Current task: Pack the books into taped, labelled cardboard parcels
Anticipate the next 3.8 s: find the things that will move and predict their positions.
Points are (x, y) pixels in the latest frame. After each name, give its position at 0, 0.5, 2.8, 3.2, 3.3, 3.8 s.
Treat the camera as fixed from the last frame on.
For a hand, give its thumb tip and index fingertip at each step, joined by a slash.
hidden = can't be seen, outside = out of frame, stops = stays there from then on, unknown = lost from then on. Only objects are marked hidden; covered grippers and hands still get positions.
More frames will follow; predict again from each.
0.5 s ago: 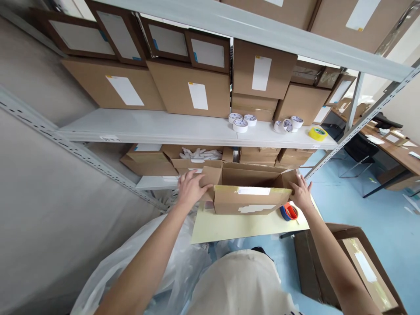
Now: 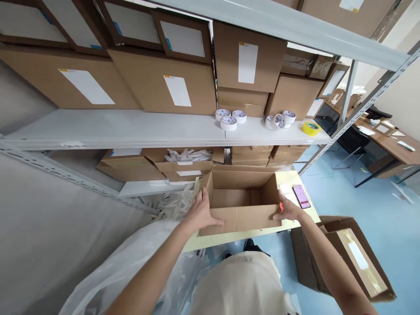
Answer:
brown cardboard box with white labels: (241, 201) (248, 194) (256, 191) (252, 192) (253, 191) (253, 197)
wrapped bundle of pink books: (202, 200) (202, 200) hidden (162, 161) (184, 155) (251, 179)
right hand: (273, 215)/(273, 193) (261, 178)/(262, 166) (214, 228)/(208, 210) (228, 216)/(222, 197) (248, 205)/(246, 187) (277, 197)/(285, 183)

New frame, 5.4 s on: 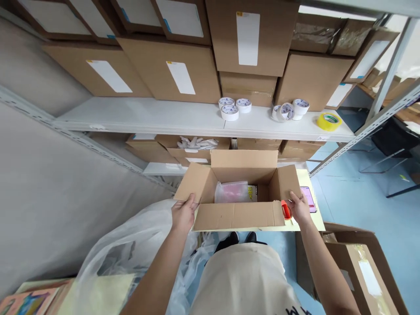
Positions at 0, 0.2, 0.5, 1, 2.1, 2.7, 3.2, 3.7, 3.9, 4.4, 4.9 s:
brown cardboard box with white labels: (240, 192) (235, 189) (234, 190) (235, 189) (234, 187) (235, 188) (235, 188) (236, 188) (234, 189) (230, 190) (230, 190)
orange and blue tape dispenser: (286, 210) (286, 210) (286, 210) (286, 210) (286, 210) (286, 210) (283, 206) (298, 186) (256, 174) (244, 176) (242, 179)
right hand: (289, 192)/(291, 184) (281, 185)/(282, 176) (273, 195)/(268, 188) (277, 214)/(271, 200) (267, 179)/(264, 176) (268, 181)/(269, 175) (277, 212)/(279, 208) (304, 186)/(301, 190) (262, 162)/(269, 173) (246, 165)/(256, 175) (243, 169)/(257, 177)

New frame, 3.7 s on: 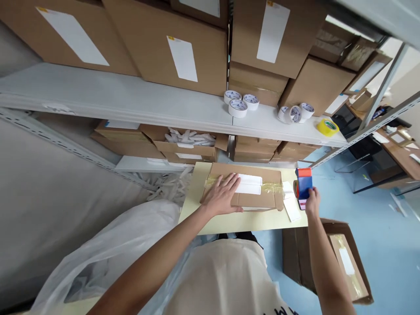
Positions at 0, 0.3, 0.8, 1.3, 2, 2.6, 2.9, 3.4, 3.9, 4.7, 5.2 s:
brown cardboard box with white labels: (245, 187) (244, 188) (243, 191) (243, 191) (241, 190) (246, 187) (247, 186) (233, 183) (224, 182) (227, 183) (217, 186)
orange and blue tape dispenser: (303, 186) (274, 174) (261, 176) (260, 179) (265, 181) (266, 180) (297, 184) (282, 185) (283, 189) (274, 199) (277, 202)
left hand: (243, 210)/(242, 178) (244, 211)/(242, 179) (241, 177)/(243, 172) (235, 170)/(231, 174) (206, 179)/(205, 171) (232, 201)/(223, 169) (230, 201)/(221, 168) (264, 205)/(254, 174) (266, 203)/(263, 181) (248, 183)/(239, 170) (171, 187)/(168, 184)
right hand: (310, 186)/(305, 190) (281, 163)/(284, 174) (264, 166)/(270, 175) (260, 169)/(271, 177) (263, 173)/(275, 181) (266, 179)/(276, 181) (295, 182)/(304, 184) (284, 183)/(291, 186) (282, 186)/(288, 189) (280, 209)/(275, 203) (260, 207)/(262, 181)

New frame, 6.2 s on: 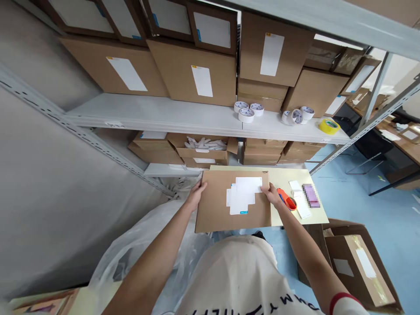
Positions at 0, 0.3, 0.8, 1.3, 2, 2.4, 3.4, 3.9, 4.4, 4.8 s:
brown cardboard box with white labels: (234, 200) (237, 192) (240, 190) (244, 185) (264, 179) (266, 179) (253, 189) (251, 188) (247, 187) (253, 186)
orange and blue tape dispenser: (287, 199) (287, 199) (287, 199) (283, 201) (280, 202) (287, 207) (270, 234) (265, 236) (267, 209) (268, 181)
left hand: (208, 182)/(209, 179) (214, 195)/(210, 185) (215, 197)/(210, 189) (242, 189)/(242, 193) (282, 188)/(279, 177) (292, 189)/(284, 189) (267, 201)/(260, 201) unknown
right hand: (262, 188)/(262, 181) (263, 209)/(267, 195) (272, 204)/(274, 197) (287, 207)/(286, 200) (284, 207)/(282, 204) (296, 209)/(293, 210) (277, 230)/(271, 244) (275, 231)/(266, 243) (276, 203)/(268, 205) (272, 179)/(271, 176)

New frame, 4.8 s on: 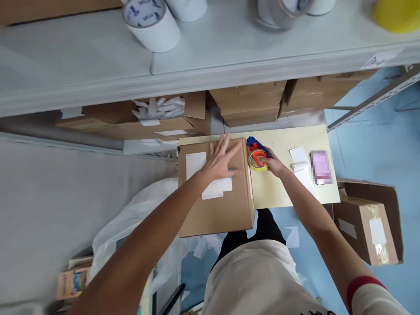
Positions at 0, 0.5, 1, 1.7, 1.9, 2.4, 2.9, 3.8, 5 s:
brown cardboard box with white labels: (215, 186) (213, 189) (213, 187) (213, 174) (213, 174) (209, 169) (214, 164) (208, 161) (196, 171)
orange and blue tape dispenser: (258, 154) (265, 184) (257, 233) (268, 159) (271, 191) (259, 201) (259, 145) (262, 186) (217, 225)
left hand: (243, 170)/(238, 144) (240, 187)/(239, 157) (241, 179)/(236, 150) (235, 183)/(219, 156) (235, 183)/(218, 156) (226, 176)/(209, 154) (226, 188)/(208, 160) (223, 191)/(206, 165) (204, 184)/(204, 167)
right hand: (260, 156)/(261, 148) (272, 194)/(266, 175) (257, 245)/(266, 221) (272, 170)/(268, 154) (278, 203)/(273, 182) (260, 211)/(266, 191) (261, 150)/(259, 140) (262, 195)/(266, 180) (220, 232)/(217, 211)

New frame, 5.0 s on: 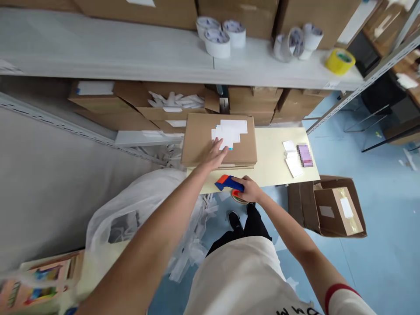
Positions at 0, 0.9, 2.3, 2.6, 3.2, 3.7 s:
brown cardboard box with white labels: (219, 140) (211, 137) hidden (221, 141) (228, 149) (225, 143)
orange and blue tape dispenser: (232, 186) (255, 132) (263, 48) stops
left hand: (228, 147)/(223, 140) (255, 135)/(246, 133) unknown
right hand: (236, 191)/(232, 176) (262, 160)/(265, 146) unknown

